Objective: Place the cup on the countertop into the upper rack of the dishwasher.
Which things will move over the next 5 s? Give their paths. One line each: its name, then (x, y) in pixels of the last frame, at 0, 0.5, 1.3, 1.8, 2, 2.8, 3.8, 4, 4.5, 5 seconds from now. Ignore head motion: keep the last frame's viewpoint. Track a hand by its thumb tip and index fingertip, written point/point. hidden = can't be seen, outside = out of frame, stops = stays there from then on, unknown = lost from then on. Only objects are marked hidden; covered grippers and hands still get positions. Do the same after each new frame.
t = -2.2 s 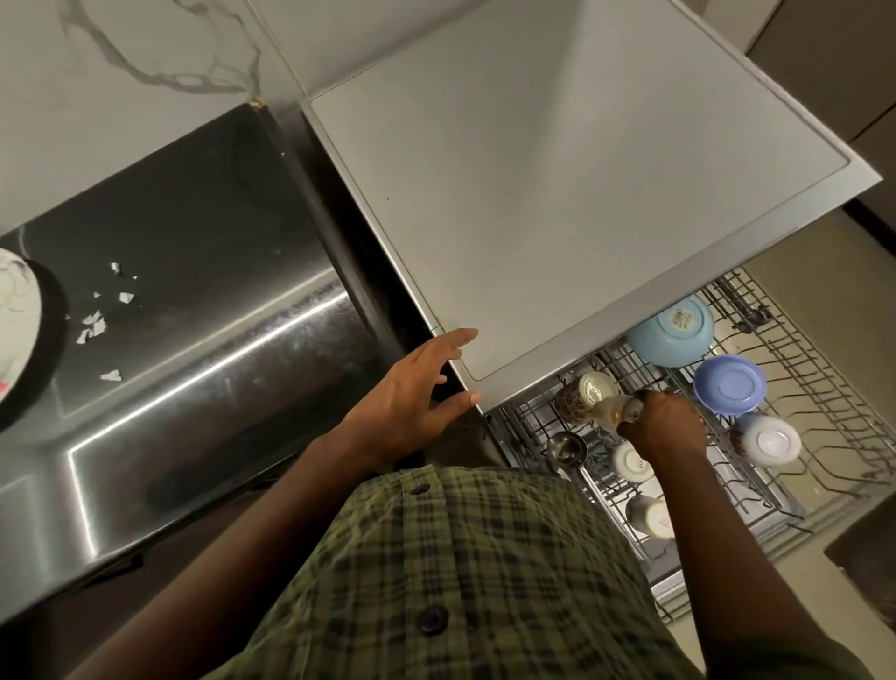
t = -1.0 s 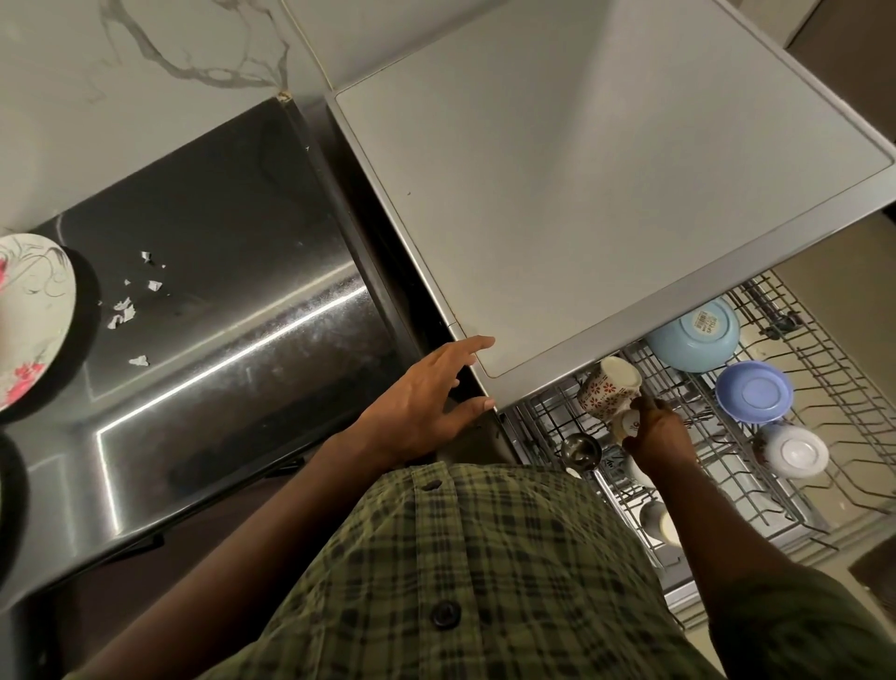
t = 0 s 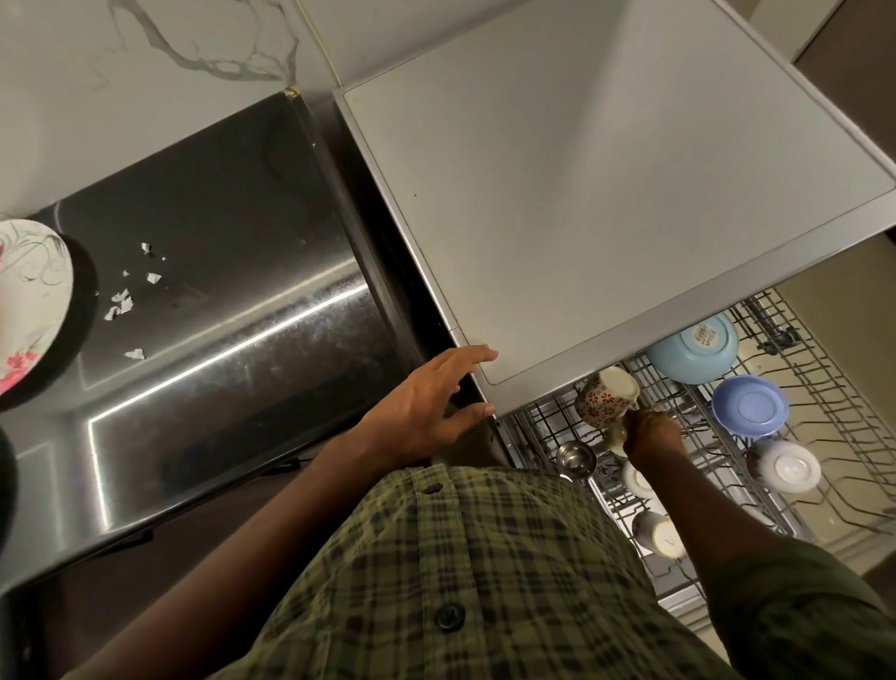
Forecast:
upper dishwasher wire rack: (710, 446) (710, 446) (710, 446) (710, 446) (710, 446) (710, 446) (710, 446) (710, 446) (692, 450) (684, 428)
left hand: (491, 404)/(492, 346) (486, 407)/(489, 355) (484, 407)/(491, 358) (499, 404)/(509, 355) (495, 403)/(502, 355) (315, 399)/(270, 351) (485, 478)/(519, 415) (539, 513)/(573, 447) (608, 586)/(632, 524) (612, 571)/(632, 509)
right hand: (630, 440)/(626, 426) (628, 455)/(642, 425) (611, 472)/(648, 428) (602, 464)/(640, 423) (602, 433)/(621, 406) (322, 412)/(306, 355) (501, 475)/(495, 441) (572, 496)/(564, 469) (718, 600)/(741, 628) (696, 579)/(693, 585)

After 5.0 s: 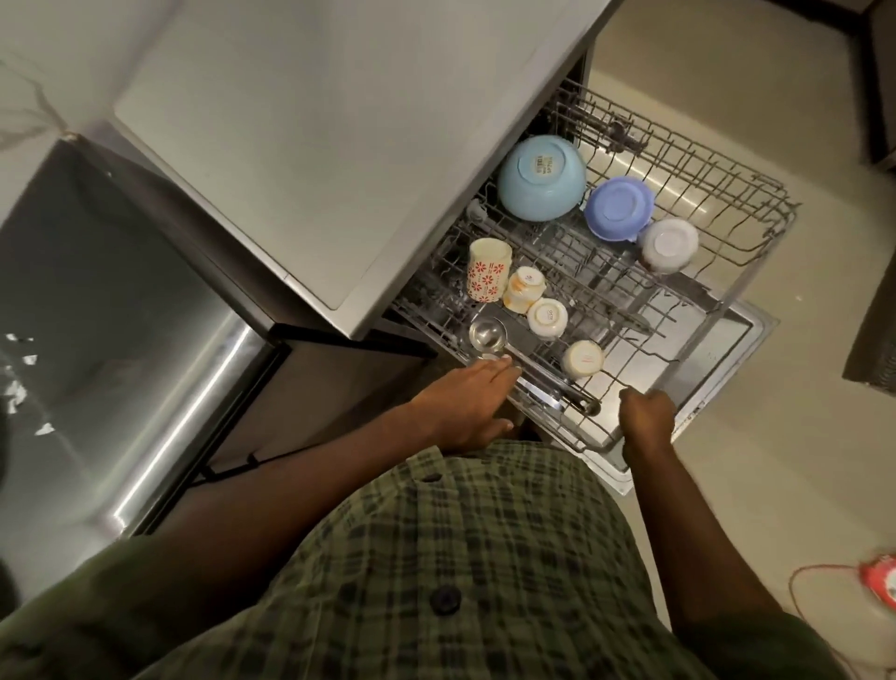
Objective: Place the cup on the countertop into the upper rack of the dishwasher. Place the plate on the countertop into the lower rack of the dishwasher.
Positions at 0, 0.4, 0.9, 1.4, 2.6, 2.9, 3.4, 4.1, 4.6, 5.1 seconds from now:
upper dishwasher wire rack: (585, 273) (514, 228) (471, 243) (482, 229) hidden hidden hidden hidden hidden hidden
left hand: (509, 420)/(515, 361) (482, 389)/(483, 330) (434, 351)/(426, 295) (445, 368)/(431, 309) (121, 464)/(93, 438) (109, 483)/(78, 455) (100, 484)/(93, 467) outside outside outside
right hand: (623, 397)/(627, 405) (534, 337)/(534, 336) (436, 272)/(431, 262) (439, 289)/(441, 271) (95, 462)/(80, 448) (92, 485)/(94, 472) (72, 482)/(81, 475) (73, 488)/(75, 480) stops

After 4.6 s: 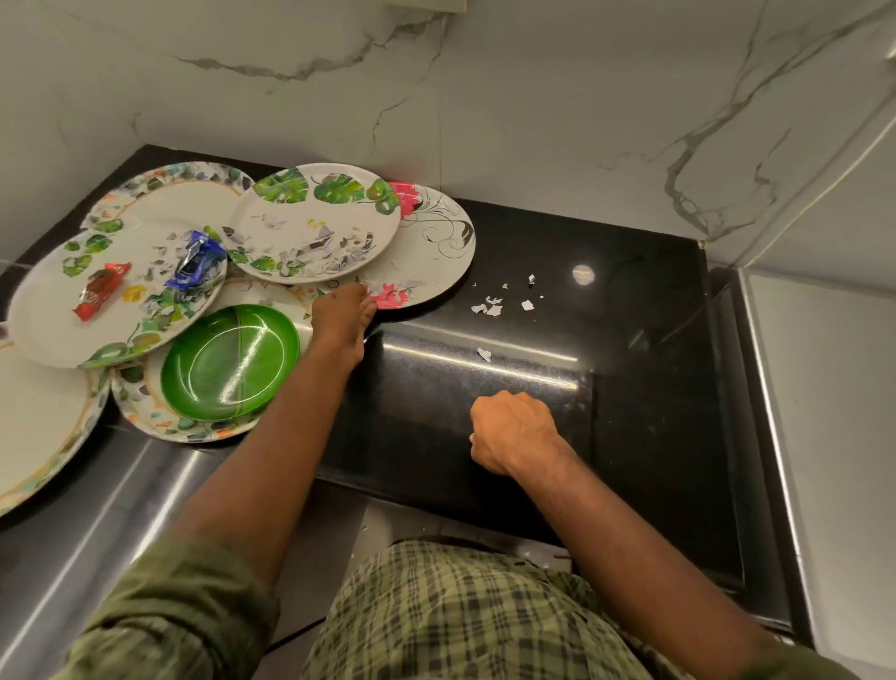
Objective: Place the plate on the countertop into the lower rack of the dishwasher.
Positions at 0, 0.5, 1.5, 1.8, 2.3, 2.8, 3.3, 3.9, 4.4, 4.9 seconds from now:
white plate with green leaf pattern: (312, 223) (311, 223) (305, 220) (294, 170) (289, 133) (398, 233) (437, 209) (574, 306) (536, 312) (700, 388)
left hand: (366, 292)/(365, 290) (326, 261)/(332, 277) (302, 282)/(283, 263) (285, 262)/(258, 226) (299, 269)/(266, 234) (328, 285)/(337, 281) (468, 361)/(469, 335) (482, 383)/(498, 378) (456, 382)/(452, 354) (580, 383)/(618, 392)
right hand: (478, 437)/(491, 436) (479, 440)/(490, 437) (491, 446)/(498, 445) (501, 457)/(503, 438) (510, 459)/(505, 427) (505, 456)/(509, 432) (499, 458)/(504, 421) (494, 470)/(495, 439) (524, 429)/(522, 466) (637, 538)/(644, 531)

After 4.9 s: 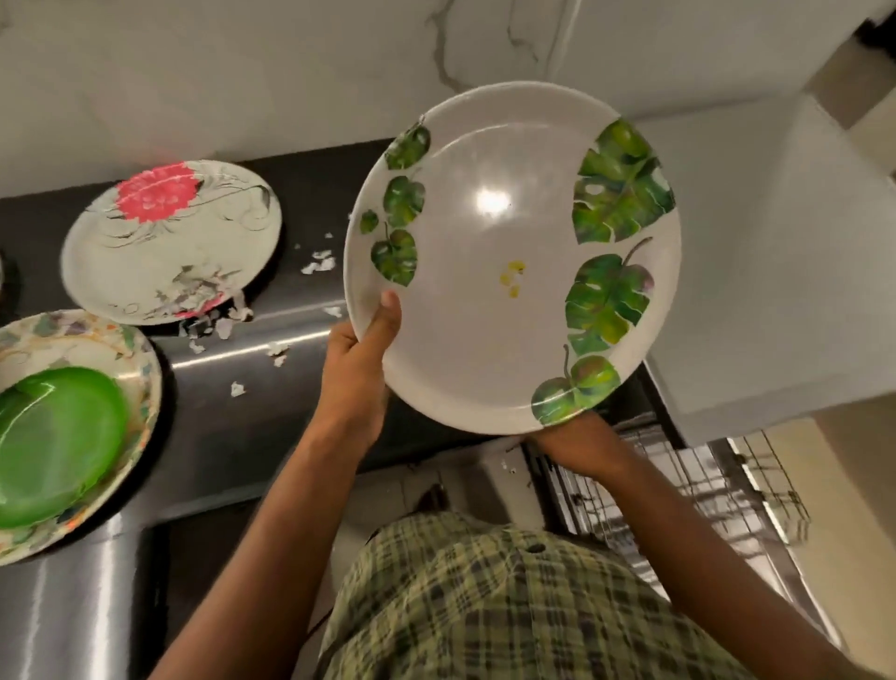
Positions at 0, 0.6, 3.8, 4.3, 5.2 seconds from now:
white plate with green leaf pattern: (512, 258) (843, 461) (818, 505) (801, 494) (801, 494)
left hand: (395, 299)/(425, 292) (806, 382)/(797, 395) (793, 461)/(815, 447) (681, 565)/(711, 525) (784, 547)/(818, 497)
right hand: (517, 408)/(516, 400) outside (800, 545)/(855, 544) (672, 550)/(733, 540) (799, 542)/(843, 487)

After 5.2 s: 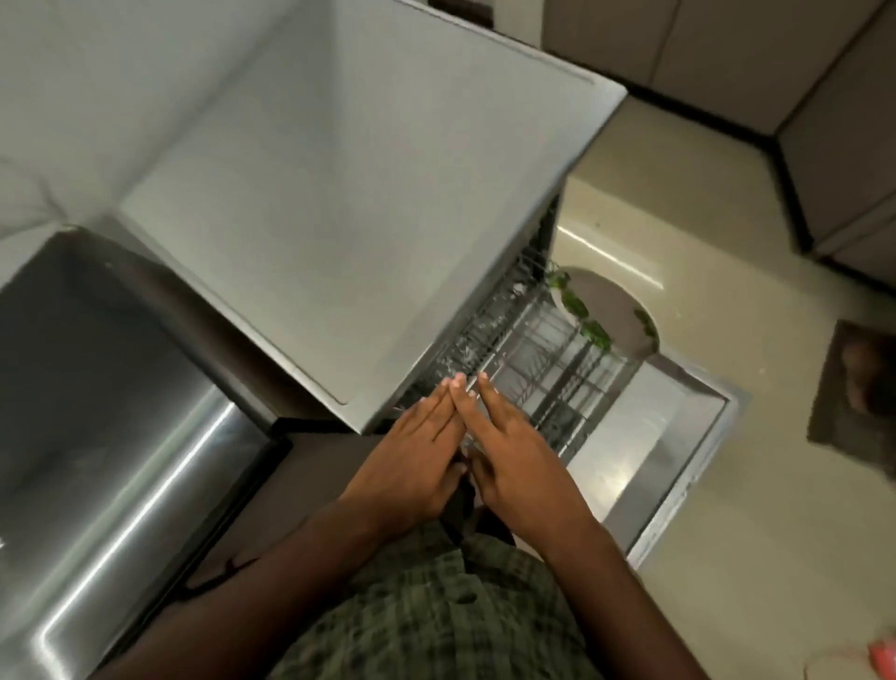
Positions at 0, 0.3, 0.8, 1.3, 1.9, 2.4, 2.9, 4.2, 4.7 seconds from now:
left hand: (465, 457)/(470, 387) (390, 454)/(369, 383) (184, 515)/(131, 478) (163, 547)/(127, 497) (115, 577)/(113, 535) outside outside outside outside
right hand: (469, 445)/(461, 376) (386, 435)/(342, 378) (208, 524)/(162, 492) (162, 557)/(159, 496) (106, 571)/(115, 529) (98, 590)/(105, 538) (97, 592)/(101, 538) (118, 562)/(115, 517) (118, 567)/(117, 513)

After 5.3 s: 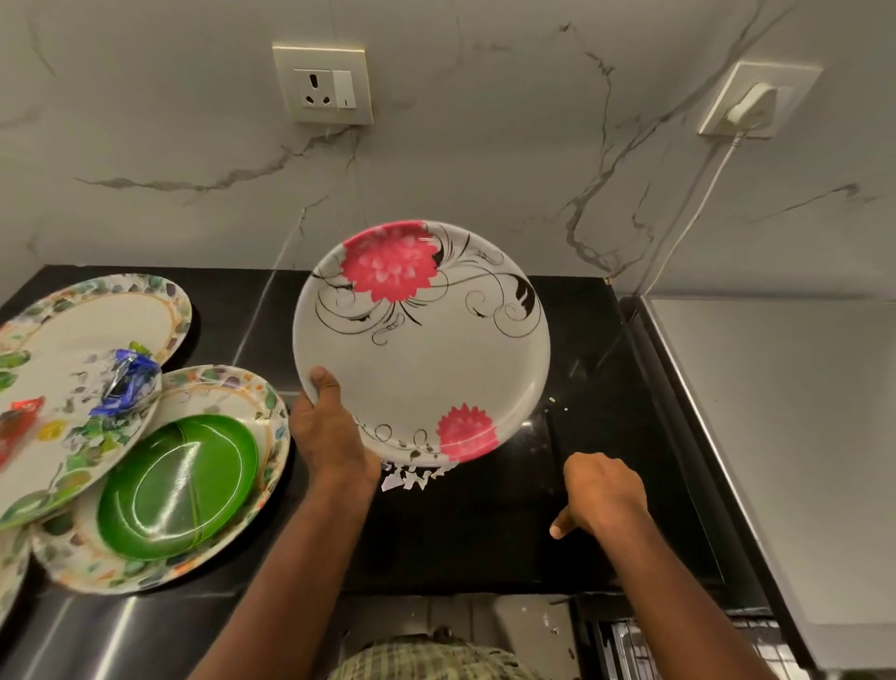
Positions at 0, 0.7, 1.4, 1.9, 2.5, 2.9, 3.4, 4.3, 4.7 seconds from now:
white plate with pink flowers: (421, 344) (556, 448) outside outside outside outside outside outside outside
left hand: (319, 366)/(333, 363) (450, 406)/(477, 418) outside outside outside outside outside outside outside
right hand: (553, 535)/(577, 499) (683, 455)/(657, 452) outside outside outside outside outside outside outside

